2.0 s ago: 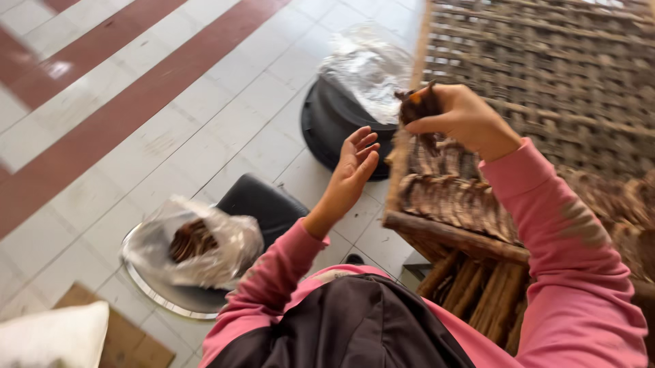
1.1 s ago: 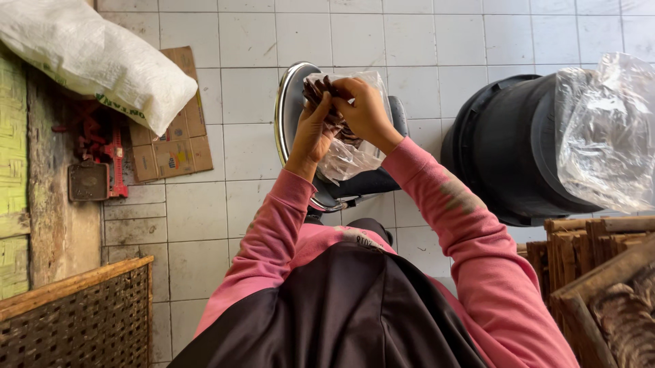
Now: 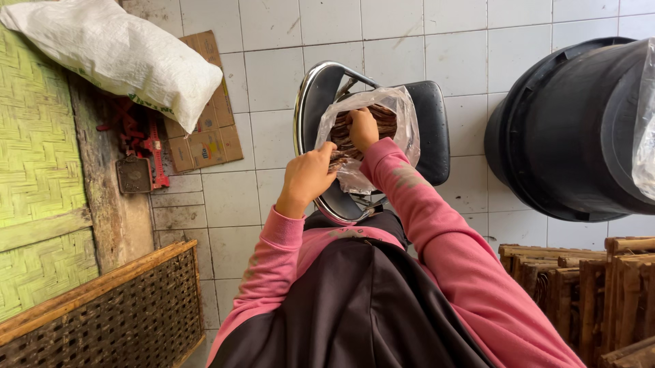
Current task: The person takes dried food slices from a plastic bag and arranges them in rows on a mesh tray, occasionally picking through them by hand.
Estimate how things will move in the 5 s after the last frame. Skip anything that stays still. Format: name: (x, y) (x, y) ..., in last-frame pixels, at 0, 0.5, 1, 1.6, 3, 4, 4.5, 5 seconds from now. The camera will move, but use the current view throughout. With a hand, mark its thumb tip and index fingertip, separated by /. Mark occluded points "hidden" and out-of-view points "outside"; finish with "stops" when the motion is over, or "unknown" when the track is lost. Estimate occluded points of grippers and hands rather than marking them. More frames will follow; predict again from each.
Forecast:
bunch of dried brown slices: (335, 160) (349, 131) (348, 129) (319, 136) (360, 196) (362, 148) (363, 124) (339, 120)
left hand: (337, 167)/(333, 147) (353, 126)/(361, 117) (359, 137)/(356, 127) (323, 136)/(318, 128) (343, 198)/(352, 182) (367, 189)/(368, 177) (376, 130)/(375, 123) (346, 117)/(347, 120)
right hand: (351, 125)/(349, 121) (356, 105)/(353, 108) (368, 140)/(364, 131) (348, 140)/(339, 132) (350, 144)/(343, 138) (350, 147)/(345, 145) (379, 113)/(369, 112) (371, 116)/(370, 111)

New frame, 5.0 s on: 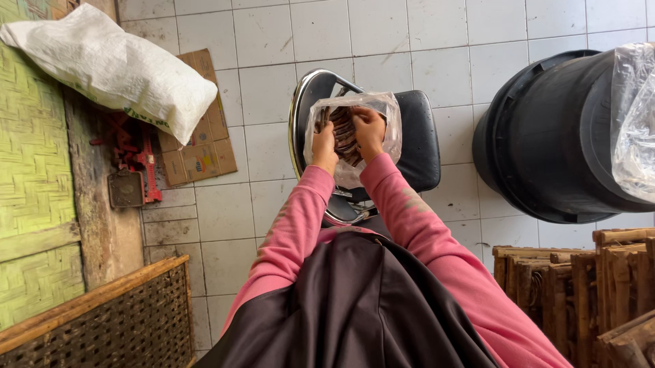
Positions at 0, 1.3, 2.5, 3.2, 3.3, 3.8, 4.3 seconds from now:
bunch of dried brown slices: (323, 120) (322, 127) (332, 127) (338, 130) (336, 127) (342, 128) (341, 133)
left hand: (329, 116)/(331, 120) (327, 137)/(325, 132) (330, 136)/(329, 131) (342, 134)/(338, 125) (341, 130)/(340, 125) (348, 128)/(340, 121) (347, 137)/(335, 126)
right hand: (354, 115)/(354, 110) (354, 136)/(355, 127) (352, 141)/(354, 135) (353, 127)/(355, 125) (352, 133)/(352, 128) (355, 130)/(355, 121) (361, 132)/(358, 127)

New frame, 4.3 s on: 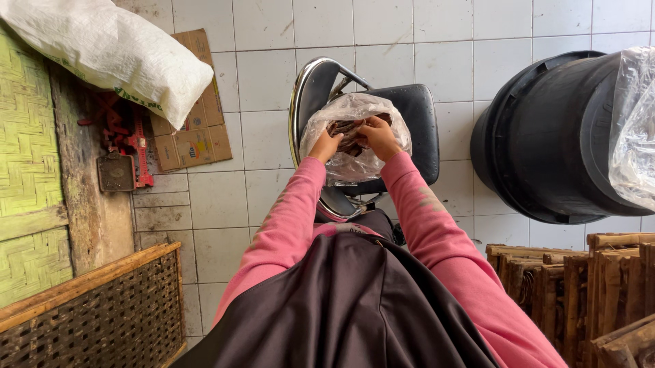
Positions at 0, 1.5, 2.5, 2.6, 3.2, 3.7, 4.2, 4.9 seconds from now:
left hand: (345, 132)/(333, 120) (327, 135)/(332, 134) (346, 141)/(336, 132) (346, 145)/(337, 133) (325, 132)/(325, 124) (329, 137)/(328, 128) (340, 148)/(337, 139) (327, 151)/(329, 148)
right hand: (359, 127)/(356, 122) (356, 135)/(359, 133) (361, 122)/(362, 121) (359, 124)/(360, 123) (356, 135)/(358, 132) (355, 131)/(357, 130) (353, 130)/(354, 130) (351, 146)/(353, 139)

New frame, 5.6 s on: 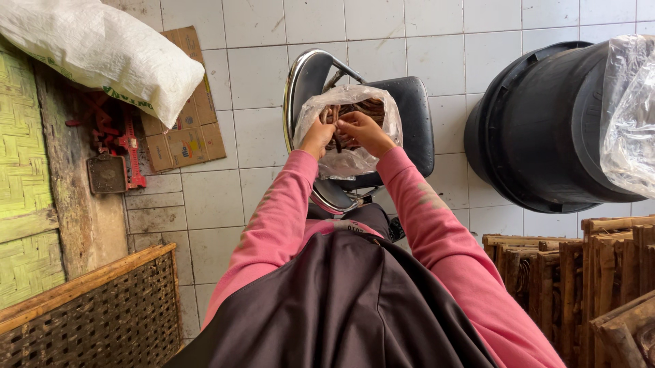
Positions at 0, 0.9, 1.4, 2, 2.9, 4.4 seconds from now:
bunch of dried brown slices: (331, 118) (332, 112) (340, 102) (347, 103) hidden hidden
left hand: (338, 123)/(330, 113) (336, 128)/(329, 116) (341, 109)/(337, 98) (356, 113)/(351, 108) (353, 171)/(352, 167) (347, 169)/(345, 169)
right hand: (342, 122)/(340, 121) (347, 136)/(348, 134) (355, 111)/(351, 109) (360, 117)/(352, 108) (351, 127)/(348, 126) (341, 130)/(342, 126)

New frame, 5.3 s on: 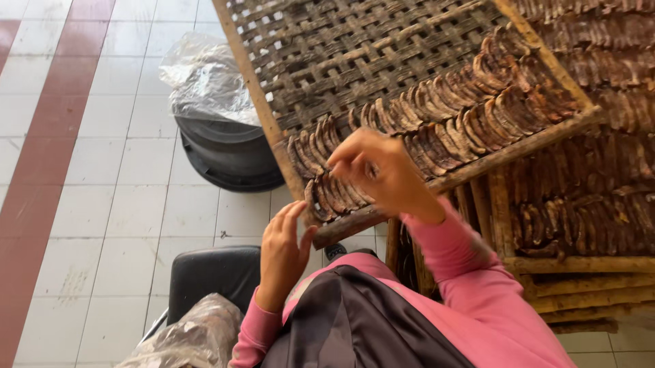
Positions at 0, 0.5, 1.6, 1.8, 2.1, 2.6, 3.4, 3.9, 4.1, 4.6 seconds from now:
small bunch of dried brown slices: (504, 49) (504, 49) (491, 63) (491, 62) (503, 38) (327, 196) outside outside outside outside
left hand: (313, 226)/(302, 203) (387, 205)/(385, 180) (384, 207)/(384, 185) (379, 208)/(378, 186) (374, 206)/(370, 185) (339, 201)/(301, 166) outside outside outside outside/(146, 366)
right hand: (338, 167)/(338, 162) (501, 57)/(501, 41) (491, 66)/(481, 57) (487, 67)/(483, 53) (503, 34)/(503, 28) (310, 191)/(295, 182) outside outside (168, 364)/outside outside

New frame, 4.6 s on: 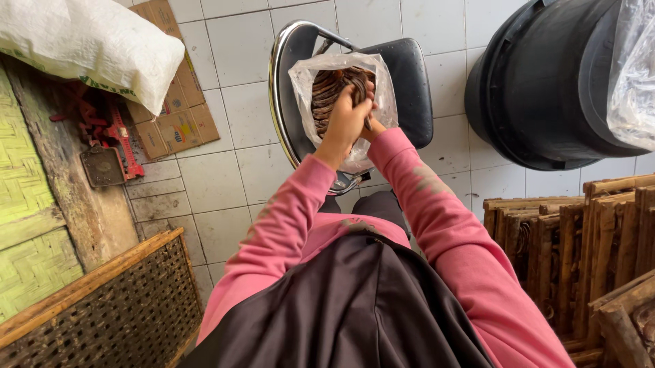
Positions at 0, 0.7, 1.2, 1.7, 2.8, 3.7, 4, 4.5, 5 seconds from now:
small bunch of dried brown slices: (358, 90) (314, 105) (312, 103) (310, 110) (317, 108) (308, 110) (311, 108) (307, 110) (320, 111)
left hand: (368, 101)/(370, 87) (325, 112)/(322, 102) (321, 106)/(318, 102) (321, 114)/(300, 107) (328, 116)/(322, 102) (315, 111)/(310, 103) (316, 112)/(310, 101) (314, 116)/(309, 105) (326, 119)/(318, 109)
right hand: (342, 122)/(338, 120) (342, 127)/(340, 126) (349, 90)/(341, 95) (345, 132)/(339, 132) (328, 106)/(327, 102) (336, 144)/(330, 134) (337, 140)/(331, 137) (340, 148)/(341, 150) (334, 102)/(328, 99)

